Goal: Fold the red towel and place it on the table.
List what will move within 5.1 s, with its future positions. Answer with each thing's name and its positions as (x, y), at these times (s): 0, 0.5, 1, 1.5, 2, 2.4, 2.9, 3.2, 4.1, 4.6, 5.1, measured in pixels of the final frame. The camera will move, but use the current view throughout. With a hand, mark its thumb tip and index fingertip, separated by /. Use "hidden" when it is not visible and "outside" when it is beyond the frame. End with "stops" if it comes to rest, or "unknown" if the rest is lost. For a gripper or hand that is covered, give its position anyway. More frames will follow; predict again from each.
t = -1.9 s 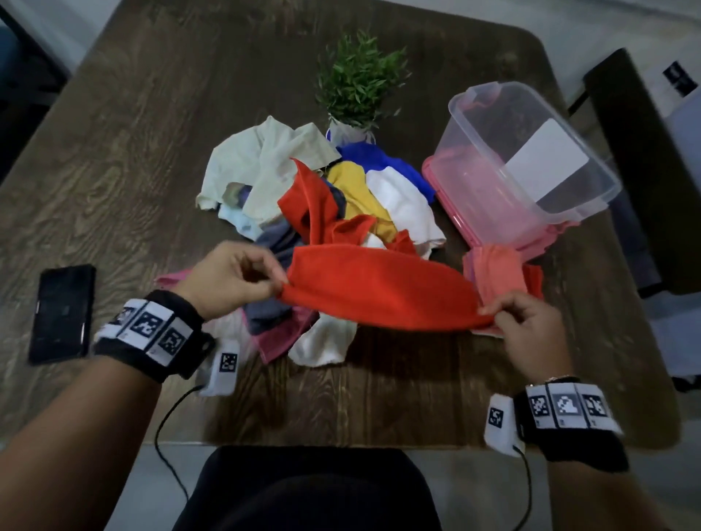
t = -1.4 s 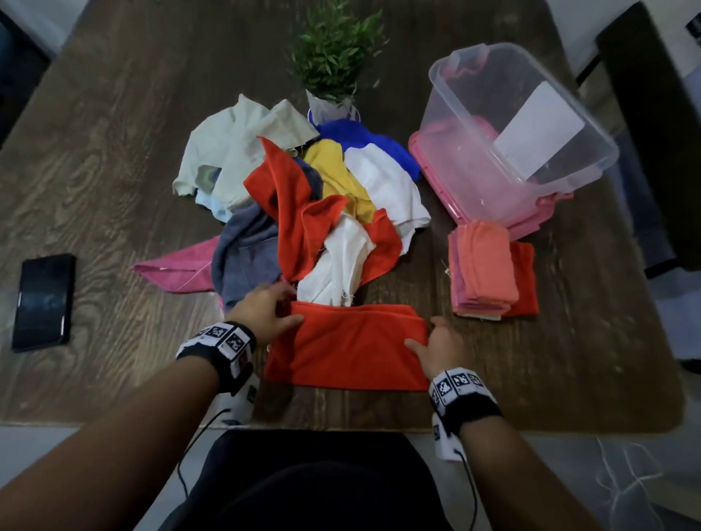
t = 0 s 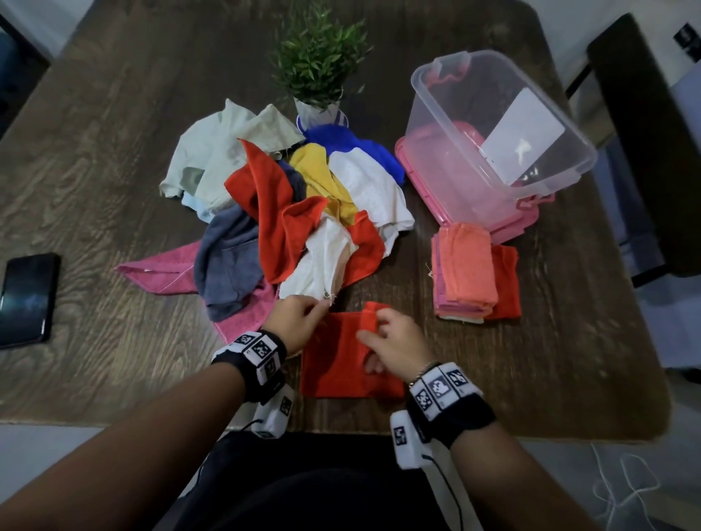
red towel: (348, 355) (343, 352) (387, 337) (375, 336) (379, 343) (437, 298) (513, 268) (505, 275) (501, 272) (554, 255) (514, 247)
left hand: (328, 299)/(322, 321) (311, 324)/(304, 334) (354, 322)/(355, 323) (361, 327)/(363, 319) (352, 312)/(354, 296) (437, 295)/(433, 288) (466, 283)/(471, 276) (471, 280)/(466, 272) (460, 285)/(465, 267) (485, 260)/(481, 258) (520, 226)/(510, 225)
right hand: (360, 335)/(363, 327) (374, 343)/(391, 340) (409, 324)/(410, 306) (372, 371)/(371, 340) (392, 357)/(397, 331) (447, 287)/(464, 264) (523, 263)/(520, 252) (526, 276)/(526, 247) (502, 256)/(511, 250) (579, 227)/(586, 221) (538, 216)/(536, 214)

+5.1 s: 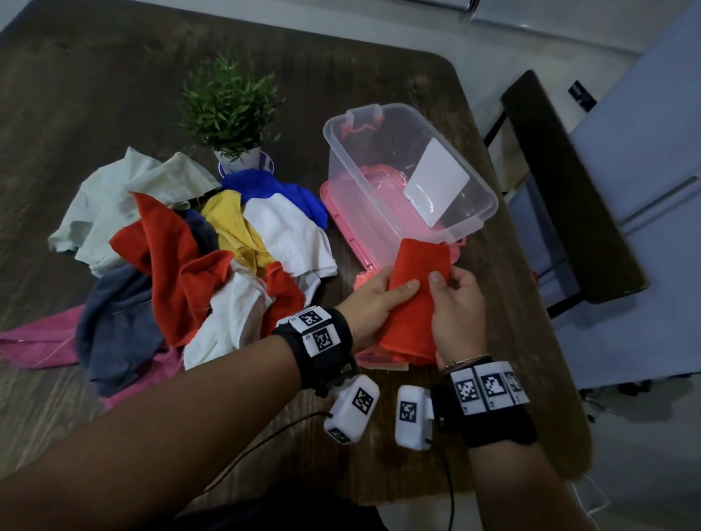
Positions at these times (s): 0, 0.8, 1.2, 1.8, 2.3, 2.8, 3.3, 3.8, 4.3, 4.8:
red towel: (415, 301) (408, 294) (408, 306) (430, 300) (433, 316) (419, 315) (343, 360) stops
red towel: (170, 267) (170, 267) (170, 267) (170, 267) (170, 267) (170, 267) (160, 243) (138, 243) (159, 249) (144, 226)
left hand: (418, 281)/(417, 275) (408, 259)/(403, 244) (405, 263)/(393, 238) (421, 265)/(425, 267) (396, 340)/(405, 308) (399, 325)/(397, 298) (211, 272)/(205, 254) (171, 196)/(187, 202) (91, 206)/(66, 198) (8, 121)/(16, 112)
right hand: (435, 269)/(434, 267) (412, 285)/(411, 284) (424, 298)/(417, 295) (434, 288)/(433, 273) (434, 320)/(456, 289) (425, 321)/(429, 299) (341, 297)/(332, 292) (163, 247)/(196, 176) (263, 127)/(252, 119) (326, 172)/(309, 168)

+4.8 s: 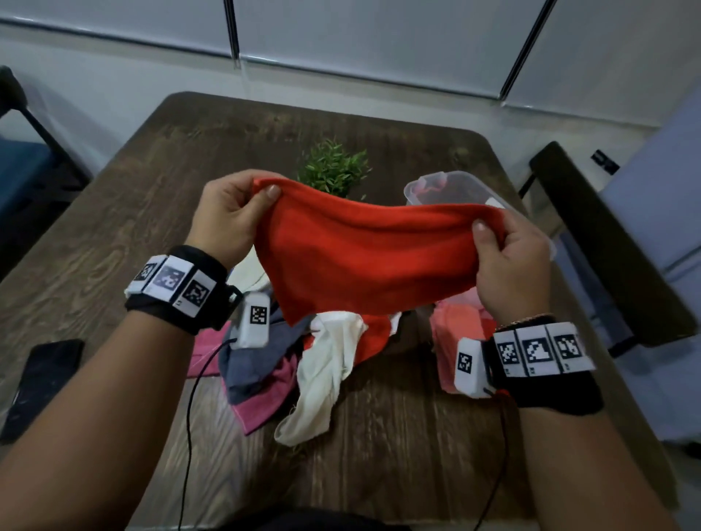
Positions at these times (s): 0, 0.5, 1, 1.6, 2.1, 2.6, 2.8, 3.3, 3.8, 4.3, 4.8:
red towel: (367, 252) (348, 338) (343, 370) (340, 372) (349, 326) (362, 286) (362, 281) (379, 354) (388, 423) (422, 435) (392, 427)
left hand: (279, 189)/(289, 185) (288, 236)/(292, 238) (275, 386)/(280, 379) (280, 336)/(275, 335) (265, 281)/(274, 275) (264, 238)/(268, 221) (268, 238)/(269, 224) (286, 300)/(293, 298) (348, 413)/(342, 409) (359, 431)/(369, 421) (380, 380)/(376, 404)
right hand: (479, 220)/(469, 217) (448, 267)/(445, 268) (426, 395)/(414, 395) (403, 345)/(411, 336) (434, 316)/(432, 303) (453, 280)/(460, 258) (457, 279)/(459, 263) (481, 330)/(473, 322) (440, 423)/(455, 422) (479, 442)/(481, 439) (386, 412)/(391, 394)

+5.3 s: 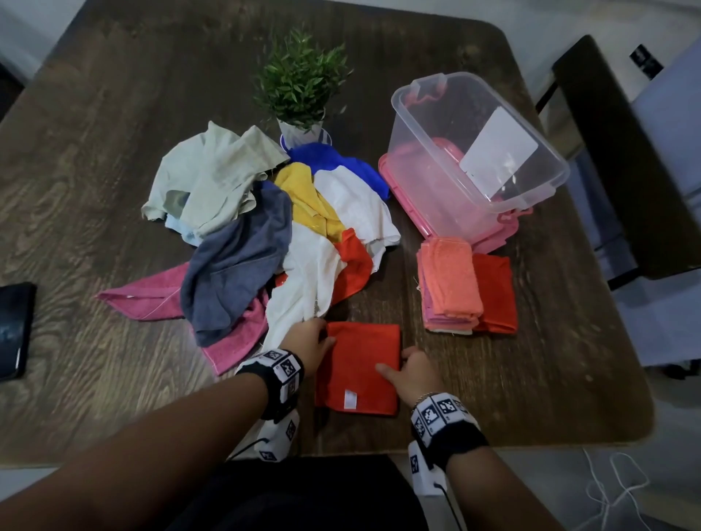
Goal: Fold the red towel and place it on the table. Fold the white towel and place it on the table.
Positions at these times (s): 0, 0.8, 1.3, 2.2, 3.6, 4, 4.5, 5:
red towel: (359, 367) (360, 356) (366, 348) (375, 353) (503, 284) (500, 282) (498, 296) (498, 296)
white towel: (303, 282) (303, 282) (303, 282) (303, 282) (303, 282) (303, 282) (303, 282) (294, 268)
left hand: (334, 336)/(324, 331) (344, 372)/(354, 361) (346, 334)/(349, 322) (351, 363)/(353, 348) (458, 299)/(463, 275) (457, 305)/(455, 269) (392, 268)/(390, 243) (299, 229)/(310, 223)
right hand: (378, 363)/(397, 358) (380, 408)/(373, 389) (386, 344)/(384, 333) (377, 366)/(385, 364) (500, 280)/(508, 251) (482, 280)/(491, 253) (489, 269)/(497, 250) (348, 257)/(353, 223)

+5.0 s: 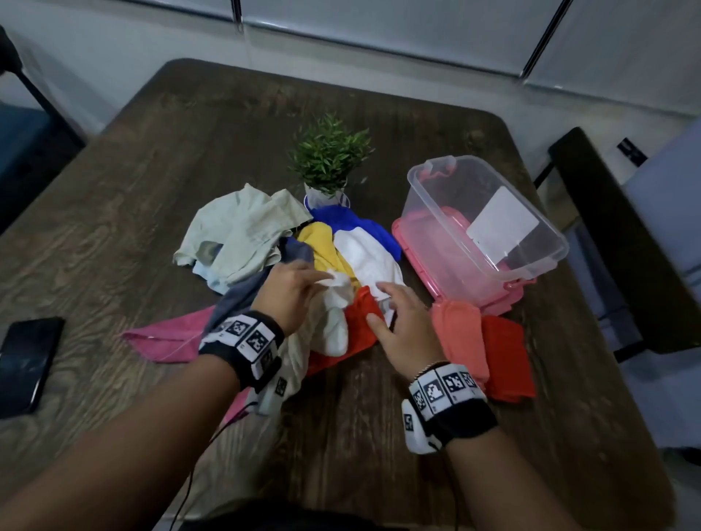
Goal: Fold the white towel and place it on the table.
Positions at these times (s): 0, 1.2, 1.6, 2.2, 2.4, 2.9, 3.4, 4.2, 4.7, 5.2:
white towel: (318, 323) (358, 245) (342, 212) (358, 221) (349, 235) (367, 204) (364, 197) (388, 178) (365, 189) (365, 160)
left hand: (324, 286)/(334, 281) (335, 171)/(332, 210) (338, 89)/(351, 85) (281, 129)/(291, 141) (296, 113)/(303, 124) (272, 78)/(245, 88) (260, 61)/(257, 32) (263, 14)/outside (253, 23)/(251, 2) outside
right hand: (368, 315)/(374, 284) (498, 134)/(535, 85) (370, 243)/(369, 228) (472, 175)/(464, 171) (426, 198)/(418, 192) (519, 96)/(503, 136) (513, 111)/(507, 109) (574, 63)/(574, 55) (507, 116)/(537, 63) (561, 71)/(567, 53)

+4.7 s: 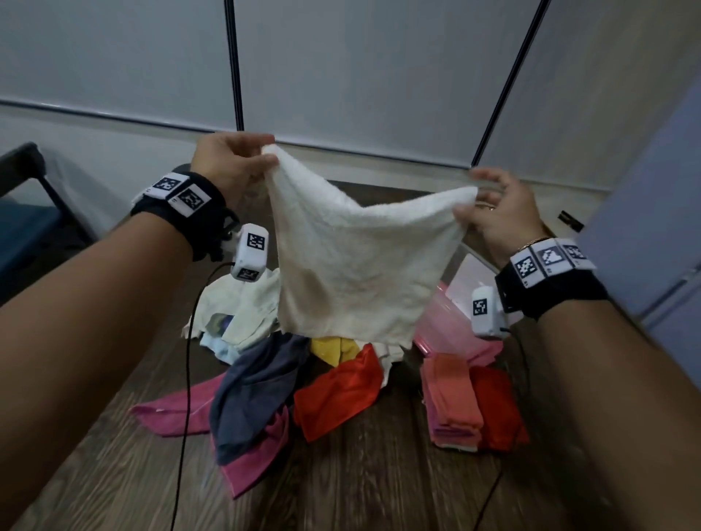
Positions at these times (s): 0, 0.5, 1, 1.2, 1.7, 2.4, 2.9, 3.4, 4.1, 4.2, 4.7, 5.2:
white towel: (361, 261) (361, 241) (362, 228) (366, 236) (357, 314) (333, 412) (335, 423) (333, 413) (358, 373) (358, 401) (349, 481) (360, 491)
left hand: (278, 156)/(276, 143) (256, 140)/(256, 134) (247, 124)/(249, 125) (242, 141)/(243, 142) (257, 175)/(260, 177) (260, 394)/(260, 400) (259, 362)/(260, 366) (302, 444)/(297, 428) (267, 341)/(270, 339) (271, 345)/(273, 346) (295, 436)/(299, 431) (329, 453)/(327, 460)
right hand: (456, 207)/(469, 175) (485, 179)/(486, 170) (508, 172)/(499, 164) (517, 198)/(508, 189) (497, 214)/(485, 210) (424, 423)/(411, 420) (426, 385)/(414, 385) (368, 480)/(370, 456) (451, 374)/(449, 362) (453, 382)/(450, 371) (400, 487)/(433, 460) (408, 469)/(413, 429)

